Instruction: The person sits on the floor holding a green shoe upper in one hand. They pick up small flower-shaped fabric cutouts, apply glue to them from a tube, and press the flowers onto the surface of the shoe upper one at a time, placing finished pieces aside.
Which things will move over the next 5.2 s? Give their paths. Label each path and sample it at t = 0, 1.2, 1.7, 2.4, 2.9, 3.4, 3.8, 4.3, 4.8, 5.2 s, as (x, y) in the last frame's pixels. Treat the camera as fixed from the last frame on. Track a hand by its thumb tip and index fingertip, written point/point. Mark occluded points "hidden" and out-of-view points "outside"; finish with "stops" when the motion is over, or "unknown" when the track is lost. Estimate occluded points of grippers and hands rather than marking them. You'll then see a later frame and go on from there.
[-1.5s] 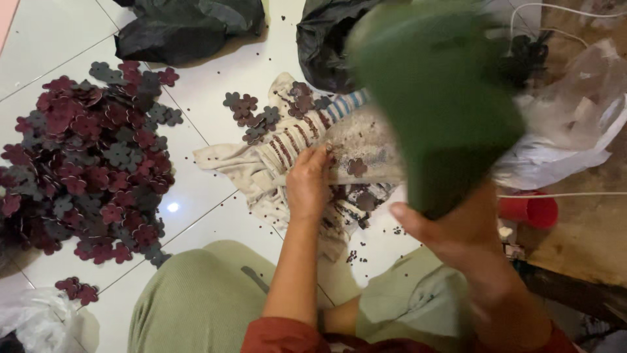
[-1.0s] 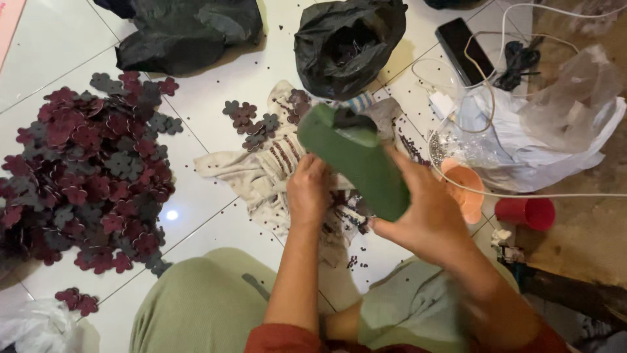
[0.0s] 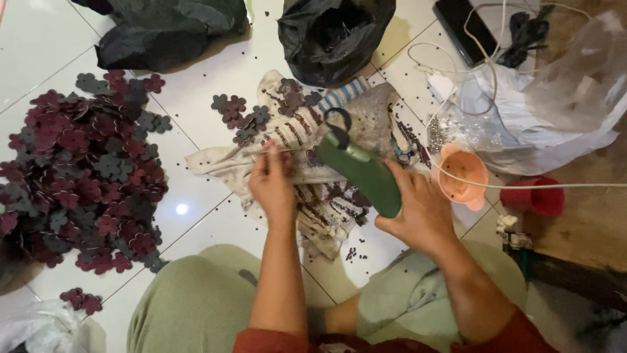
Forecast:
green plastic shoe last: (362, 172) (399, 145) (397, 145) (471, 129) (491, 129) (418, 160) (393, 164) (405, 196) (422, 164) (424, 166)
thin metal hole punch: (277, 149) (351, 162) (355, 159) (371, 160) (366, 165) (360, 163) (356, 161) (350, 160) (360, 166) (336, 173)
maroon flower cutout: (355, 167) (355, 167) (355, 167) (362, 168) hidden hidden hidden hidden (370, 174) (370, 174)
left hand: (275, 148)/(277, 140) (356, 163)/(352, 155) (364, 162)/(360, 157) (369, 169)/(367, 167) (368, 174)/(365, 164) (364, 178)/(366, 163) (361, 177)/(364, 170) (356, 164)/(353, 160) (362, 172)/(356, 162) (345, 171)/(342, 166)
right hand: (382, 221)/(391, 161) (406, 199)/(425, 149) (404, 199)/(424, 148) (428, 204)/(461, 145) (451, 223)/(477, 160) (425, 237)/(457, 167) (400, 226)/(431, 168) (419, 247)/(439, 191) (418, 222)/(447, 171) (419, 222)/(448, 170)

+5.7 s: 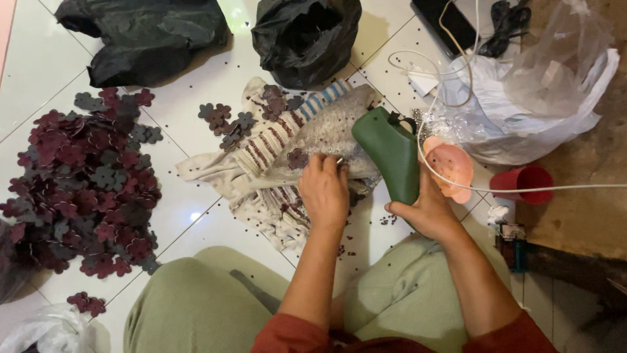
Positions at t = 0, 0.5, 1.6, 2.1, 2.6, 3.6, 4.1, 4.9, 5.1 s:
green plastic shoe last: (390, 152) (389, 150) (386, 150) (382, 149) (336, 141) (339, 124) (356, 117) stops
thin metal hole punch: (339, 162) (289, 155) (343, 224) (342, 221) (351, 257) (230, 121) (262, 110) (255, 114) (267, 129)
flat grey stone slab: (331, 137) (331, 137) (331, 137) (319, 148) (311, 182) (324, 176) stops
cream striped cloth: (272, 178) (272, 178) (272, 178) (266, 182) (264, 210) (263, 203) stops
maroon flower cutout: (298, 158) (287, 149) hidden hidden hidden hidden hidden hidden hidden
maroon flower cutout: (340, 165) (296, 155) hidden hidden hidden hidden hidden hidden hidden
maroon flower cutout: hidden hidden hidden hidden hidden hidden (275, 115) (271, 115) (284, 131)
left hand: (345, 167)/(336, 158) (299, 157)/(283, 142) (338, 228)/(336, 210) (329, 219)/(329, 211) (342, 256)/(342, 251) (238, 118)/(231, 106) (276, 113)/(266, 106) (267, 116)/(260, 110) (278, 132)/(271, 127)
right hand: (389, 209)/(415, 154) (388, 208)/(413, 153) (384, 208)/(407, 156) (380, 208)/(402, 160) (347, 195)/(365, 137) (349, 175)/(365, 120) (359, 167)/(385, 116) (360, 170)/(385, 119) (361, 173)/(386, 120)

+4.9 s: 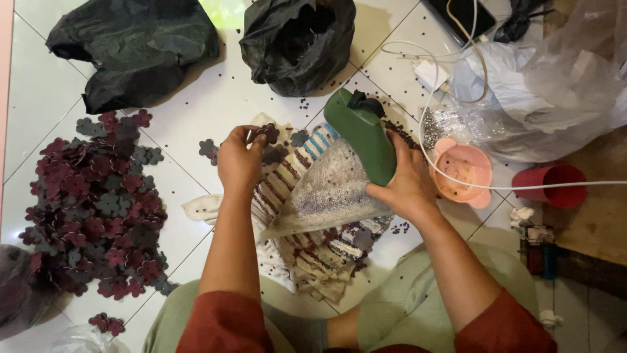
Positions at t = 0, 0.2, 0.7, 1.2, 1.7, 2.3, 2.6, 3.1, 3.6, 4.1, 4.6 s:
green plastic shoe last: (362, 133) (364, 134) (367, 142) (369, 146) (369, 147) (365, 145) (365, 144) (364, 144) (385, 147) (350, 225) (374, 227)
thin metal hole punch: (250, 135) (264, 151) (286, 207) (315, 222) (304, 206) (316, 214) (315, 213) (326, 215) stops
maroon flower cutout: (268, 133) (284, 150) (307, 205) (334, 221) (338, 220) (338, 220) (338, 220) (339, 221) (335, 222) hidden hidden
left hand: (264, 137)/(255, 131) (276, 154)/(268, 148) (301, 207)/(297, 201) (330, 222)/(322, 217) (310, 210)/(313, 199) (315, 212)/(308, 207) (319, 211)/(315, 208) (336, 219)/(337, 211) (330, 223)/(330, 214) stops
right hand: (369, 189)/(394, 130) (371, 192)/(396, 132) (374, 200)/(401, 139) (374, 205)/(400, 144) (375, 205)/(401, 146) (372, 203)/(397, 144) (371, 202)/(396, 144) (370, 202)/(398, 143) (386, 239)/(422, 173) (372, 285)/(385, 216) (374, 298)/(387, 233)

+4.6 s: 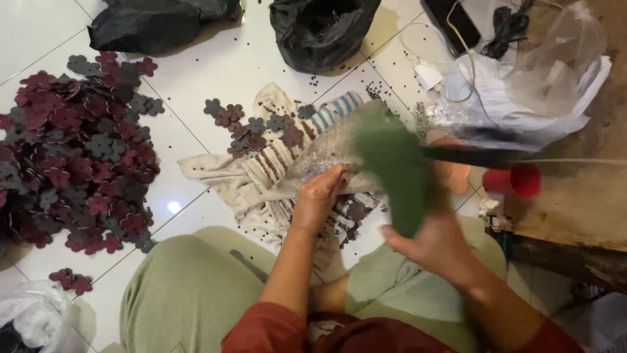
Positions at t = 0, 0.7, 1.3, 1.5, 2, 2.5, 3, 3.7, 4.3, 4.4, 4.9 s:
green plastic shoe last: (397, 172) (394, 171) (388, 205) (391, 204) (404, 155) (405, 152) (405, 153) (385, 171) (399, 161) stops
thin metal hole punch: (344, 169) (344, 169) (331, 162) (327, 160) (316, 155) (299, 127) (277, 131) (321, 157) (334, 169) (346, 178) (339, 172)
maroon flower cutout: hidden hidden (335, 180) (335, 180) (323, 160) (302, 134) hidden hidden hidden hidden hidden
maroon flower cutout: hidden hidden hidden hidden hidden hidden hidden (333, 167) (349, 172) (352, 173) (353, 180)
left hand: (341, 180)/(342, 169) (340, 181)/(341, 168) (324, 164)/(326, 157) (310, 166)/(308, 157) (319, 164)/(312, 159) (306, 144)/(293, 133) (283, 132)/(279, 133) (326, 159)/(318, 157) (333, 174)/(334, 164) (341, 182)/(344, 170) (341, 176)/(342, 164)
right hand: (391, 235)/(408, 177) (390, 233)/(418, 176) (405, 255)/(413, 191) (408, 251)/(418, 192) (399, 209)/(417, 171) (399, 205)/(417, 167) (401, 207)/(420, 168) (393, 224)/(413, 169) (396, 217)/(419, 167) (399, 214)/(426, 169) (402, 215)/(421, 171)

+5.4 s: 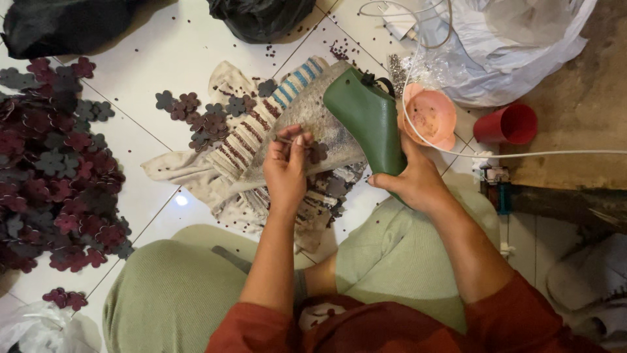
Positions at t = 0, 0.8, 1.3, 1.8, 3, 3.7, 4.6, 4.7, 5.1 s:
green plastic shoe last: (366, 118) (366, 118) (400, 97) (344, 156) (335, 147) (357, 161) (365, 129) stops
thin metal hole punch: (290, 141) (310, 140) (319, 146) hidden hidden hidden (278, 131) (283, 134) (281, 141)
maroon flower cutout: (317, 152) (320, 151) (324, 152) hidden hidden (302, 155) hidden hidden hidden
left hand: (300, 139)/(300, 131) (319, 146)/(321, 136) (323, 151)/(324, 140) (317, 159)/(315, 153) (314, 150)/(311, 145) (277, 147)/(282, 138) (282, 137)/(272, 124) (285, 139)/(276, 127) (285, 149)/(273, 134)
right hand: (375, 182)/(393, 128) (373, 182)/(393, 128) (387, 200)/(409, 139) (363, 224)/(384, 153) (346, 213)/(373, 147) (372, 219)/(390, 152) (370, 192)/(398, 132) stops

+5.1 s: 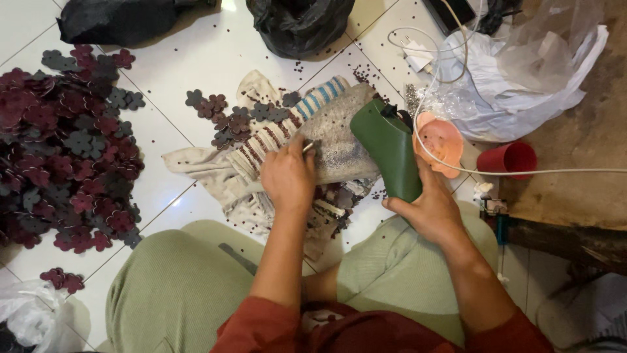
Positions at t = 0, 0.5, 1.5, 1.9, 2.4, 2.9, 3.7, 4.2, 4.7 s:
green plastic shoe last: (388, 147) (391, 147) (392, 146) (392, 145) (390, 146) (499, 147) (362, 164) (548, 170) (367, 182)
thin metal hole punch: (308, 147) (322, 151) (301, 150) (308, 151) (321, 155) (329, 157) (323, 155) (324, 154) (316, 155)
grey and maroon flower cutout: (315, 146) (320, 151) (329, 163) (329, 163) (329, 164) hidden hidden hidden hidden
left hand: (310, 155)/(301, 140) (319, 157)/(317, 150) (315, 152)/(312, 144) (318, 154)/(317, 148) (329, 160)/(329, 155) (329, 164)/(327, 152) (322, 163)/(322, 150) stops
right hand: (387, 204)/(414, 153) (390, 205)/(418, 153) (391, 204)/(424, 152) (391, 203)/(423, 152) (390, 205)/(421, 153) (387, 239)/(405, 169) (356, 226)/(388, 156) (382, 238)/(418, 158) (377, 237)/(401, 174)

